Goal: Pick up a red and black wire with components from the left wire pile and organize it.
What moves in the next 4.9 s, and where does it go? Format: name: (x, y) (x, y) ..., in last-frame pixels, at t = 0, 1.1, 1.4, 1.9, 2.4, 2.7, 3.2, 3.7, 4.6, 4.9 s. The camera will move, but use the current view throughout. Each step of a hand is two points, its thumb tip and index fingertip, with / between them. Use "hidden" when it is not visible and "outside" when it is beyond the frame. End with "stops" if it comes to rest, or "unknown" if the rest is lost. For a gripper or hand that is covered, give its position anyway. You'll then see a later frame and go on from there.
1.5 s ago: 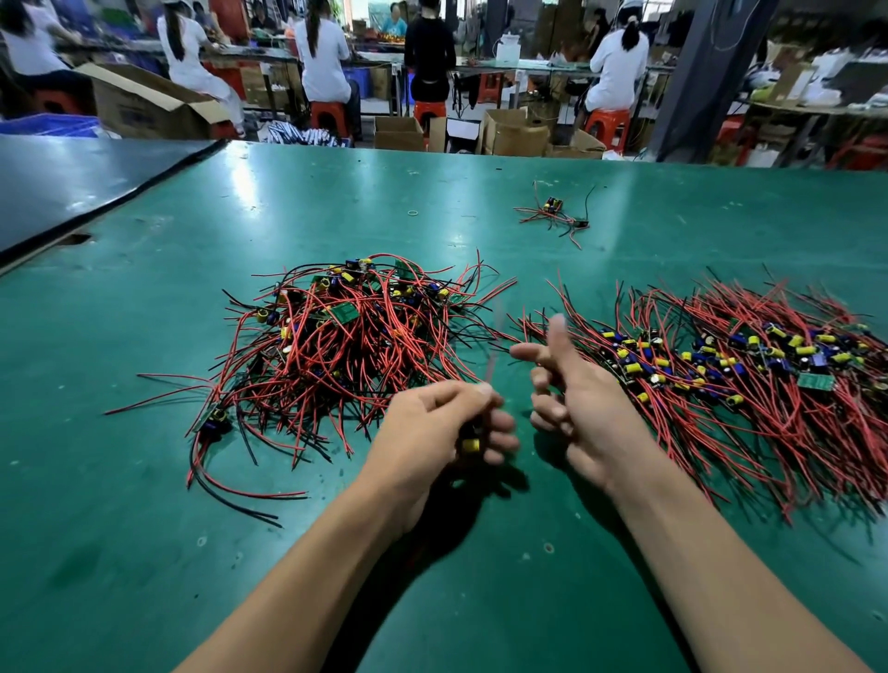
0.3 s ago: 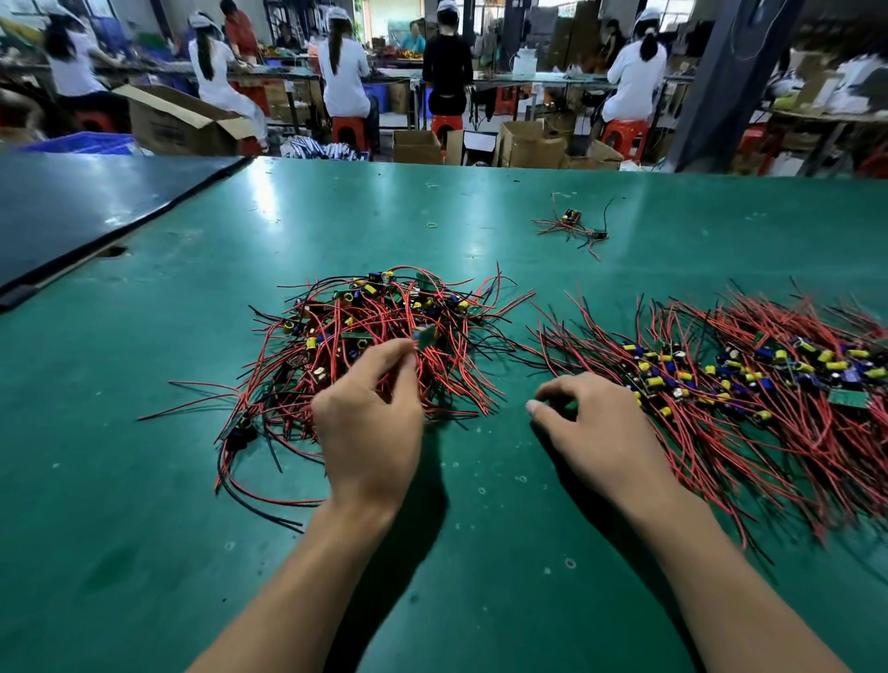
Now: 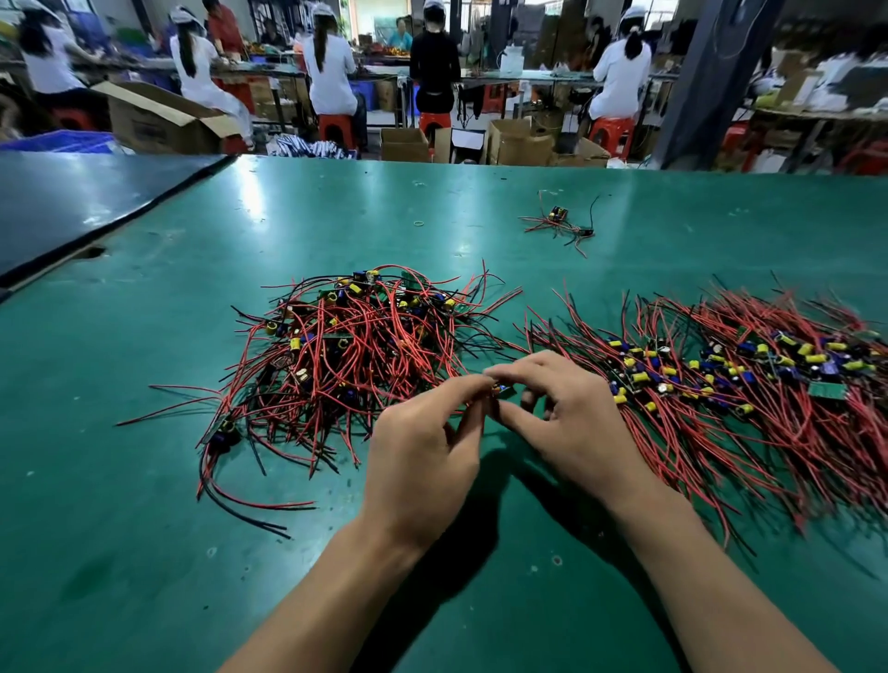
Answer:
red and black wire with small circuit board: (502, 391) (533, 397) (528, 412) (514, 438) (505, 460) (504, 478) (488, 459) (503, 463) (487, 473) (489, 480)
left hand: (477, 398)/(487, 370) (531, 451)/(533, 432) (520, 410)/(534, 400) (522, 432)/(531, 443) (513, 419)/(511, 434) (528, 433)/(519, 446) (505, 408)/(512, 431) (524, 426)/(520, 447) (514, 437)/(511, 457) (521, 444)/(518, 463)
right hand: (493, 395)/(492, 358) (531, 340)/(508, 376) (512, 353)/(489, 387) (513, 355)/(510, 398) (491, 372)/(480, 410) (523, 357)/(515, 409) (503, 369)/(483, 399) (563, 329)/(543, 381) (541, 349)/(551, 392) (571, 339)/(568, 387)

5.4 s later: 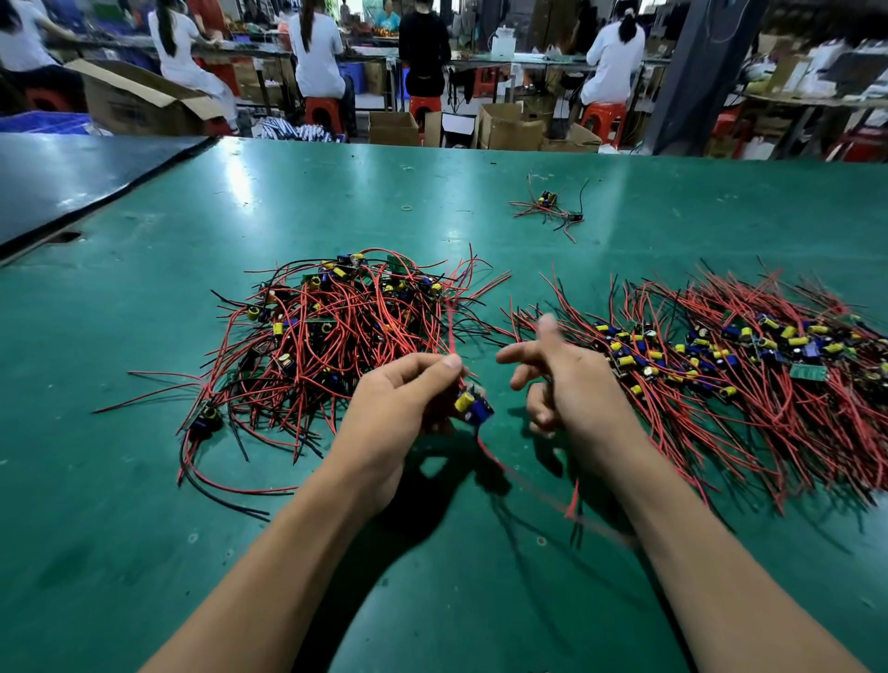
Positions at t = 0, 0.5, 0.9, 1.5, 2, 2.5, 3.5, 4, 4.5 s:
red and black wire with small circuit board: (473, 405) (482, 334) (480, 378) (510, 437) (483, 441) (487, 442) (467, 444) (469, 451) (468, 402)
left hand: (458, 359)/(464, 371) (441, 359)/(447, 339) (474, 358)/(499, 379) (505, 435)/(515, 429) (500, 402)/(514, 415) (510, 409)/(516, 427) (498, 406)/(506, 433) (500, 418)/(505, 446) (413, 324)/(481, 366)
right hand: (519, 329)/(493, 366) (508, 315)/(507, 372) (492, 338)/(506, 392) (486, 360)/(476, 382) (479, 373)/(461, 384) (510, 338)/(505, 370) (545, 320)/(516, 359) (552, 318)/(532, 357) (551, 303)/(537, 344)

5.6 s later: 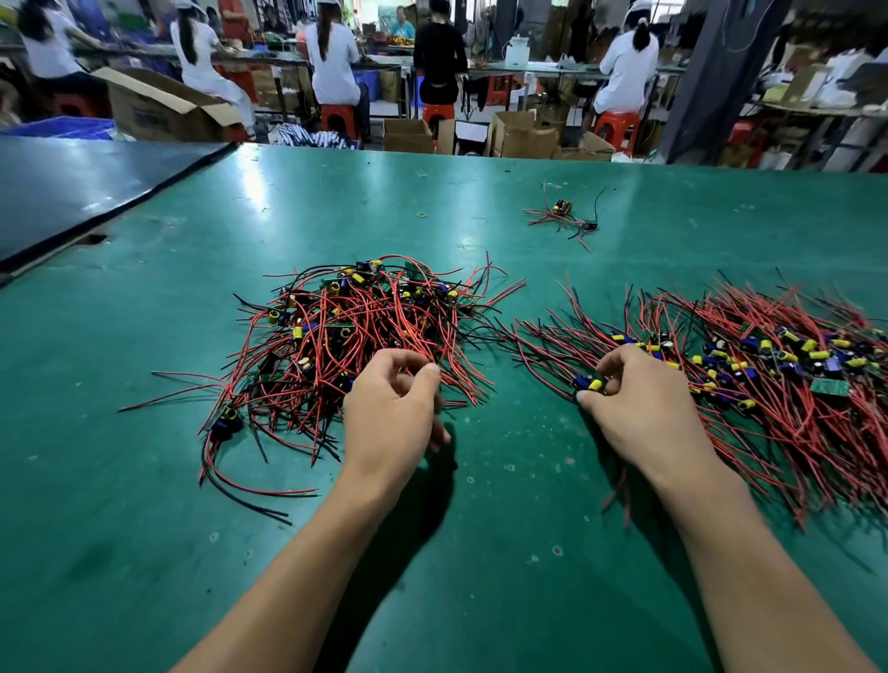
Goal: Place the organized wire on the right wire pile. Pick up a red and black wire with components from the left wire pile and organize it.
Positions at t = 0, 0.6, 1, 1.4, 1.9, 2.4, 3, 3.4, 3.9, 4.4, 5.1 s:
red and black wire with small circuit board: hidden hidden hidden hidden hidden hidden (481, 397) (541, 475) (513, 400) (532, 404) (502, 442)
left hand: (432, 364)/(430, 366) (446, 374)/(444, 368) (471, 382)/(472, 382) (458, 387)/(455, 334) (456, 368)/(472, 374) (465, 378)/(468, 388) (473, 377)/(481, 373) (562, 461)/(569, 468) (522, 403)/(507, 386) (524, 401)/(524, 390) (516, 408)/(529, 419)
right hand: (576, 391)/(597, 372) (556, 392)/(571, 422) (495, 394)/(509, 409) (470, 419)/(450, 390) (470, 413)/(458, 406) (482, 394)/(479, 401) (518, 369)/(510, 376) (502, 366)/(483, 383) (497, 347)/(497, 354) (517, 359)/(517, 347) (503, 377)/(493, 374)

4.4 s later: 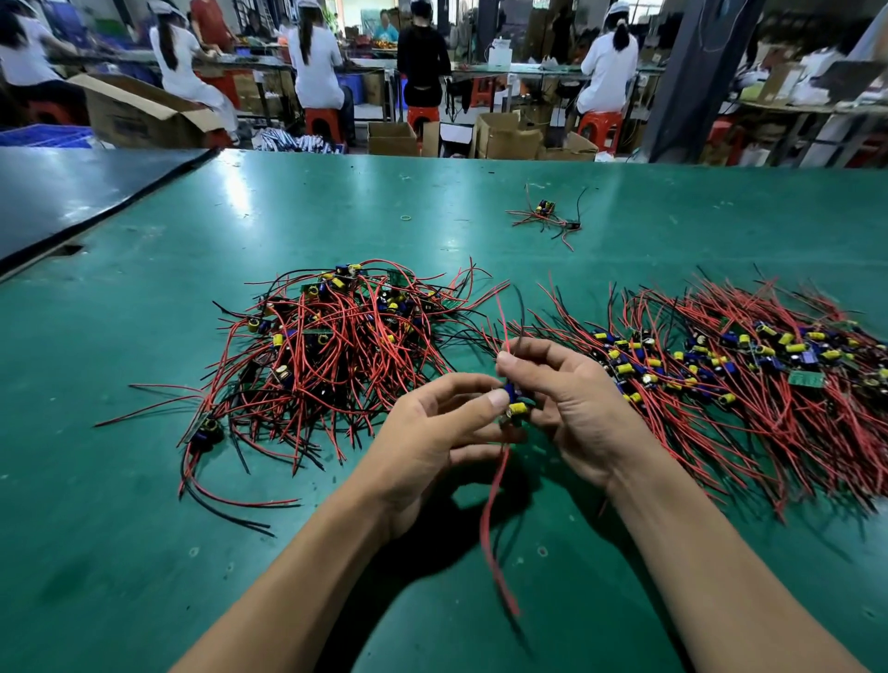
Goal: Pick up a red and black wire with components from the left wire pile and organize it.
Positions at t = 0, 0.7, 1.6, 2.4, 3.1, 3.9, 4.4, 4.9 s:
red and black wire with small circuit board: (513, 408) (485, 447) (479, 457) (478, 453) (479, 449) (473, 466) (464, 458) (460, 454)
left hand: (505, 405)/(505, 393) (498, 412)/(511, 423) (495, 411)/(508, 430) (494, 413)/(507, 428) (497, 411)/(494, 417) (503, 433)/(507, 446) (494, 412)/(499, 432) (499, 419)/(503, 441)
right hand: (497, 363)/(498, 351) (483, 381)/(474, 378) (506, 341)/(471, 390) (495, 359)/(495, 388) (503, 354)/(498, 353) (521, 349)/(510, 372) (484, 370)/(474, 393) (542, 327)/(534, 369)

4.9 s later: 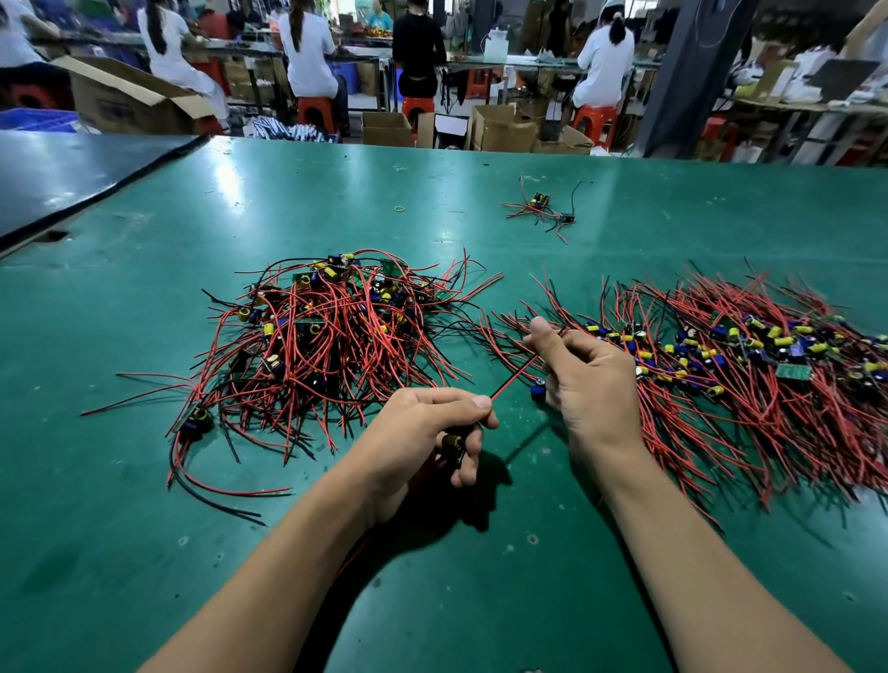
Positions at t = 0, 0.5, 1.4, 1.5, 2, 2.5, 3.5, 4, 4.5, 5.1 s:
red and black wire with small circuit board: (452, 443) (459, 455) (455, 340) (465, 331) (497, 386) (479, 410) (471, 451) (476, 451) (459, 444) (457, 441)
left hand: (492, 407)/(495, 429) (496, 413)/(501, 434) (454, 365)/(451, 323) (463, 379)/(461, 331) (494, 388)/(512, 390) (484, 391)/(493, 399) (487, 421)/(497, 438) (496, 410)/(508, 429) (489, 408)/(495, 430) (489, 404)/(502, 414)
right hand: (536, 317)/(527, 359) (560, 309)/(540, 341) (489, 321)/(490, 368) (504, 318)/(501, 360) (499, 351)/(515, 387) (472, 363)/(478, 367) (466, 368)/(451, 407) (485, 342)/(462, 392) (493, 349)/(475, 387) (500, 344)/(478, 373)

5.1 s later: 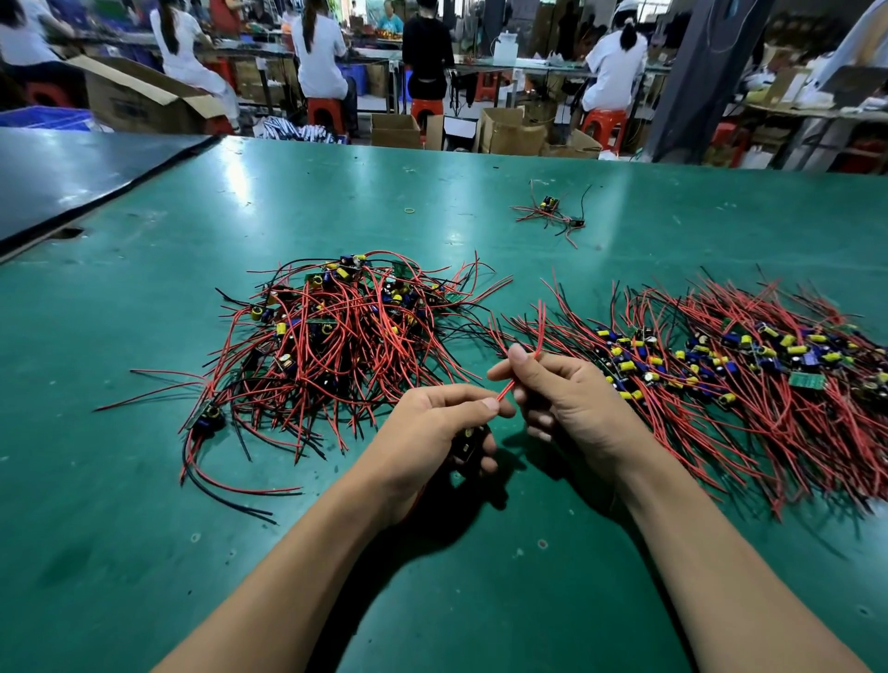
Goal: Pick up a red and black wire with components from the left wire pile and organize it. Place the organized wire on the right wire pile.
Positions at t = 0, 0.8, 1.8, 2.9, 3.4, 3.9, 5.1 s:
red and black wire with small circuit board: (468, 444) (463, 449) (468, 448) (470, 455) (475, 401) (483, 373) hidden
left hand: (500, 408)/(513, 419) (495, 414)/(508, 429) (497, 411)/(508, 429) (498, 413)/(508, 428) (416, 330)/(476, 357) (428, 332)/(471, 344) (417, 355)/(420, 362)
right hand: (512, 348)/(489, 377) (508, 352)/(477, 385) (535, 331)/(498, 360) (552, 325)/(528, 341) (548, 312)/(508, 333) (473, 383)/(486, 366) (498, 379)/(498, 375)

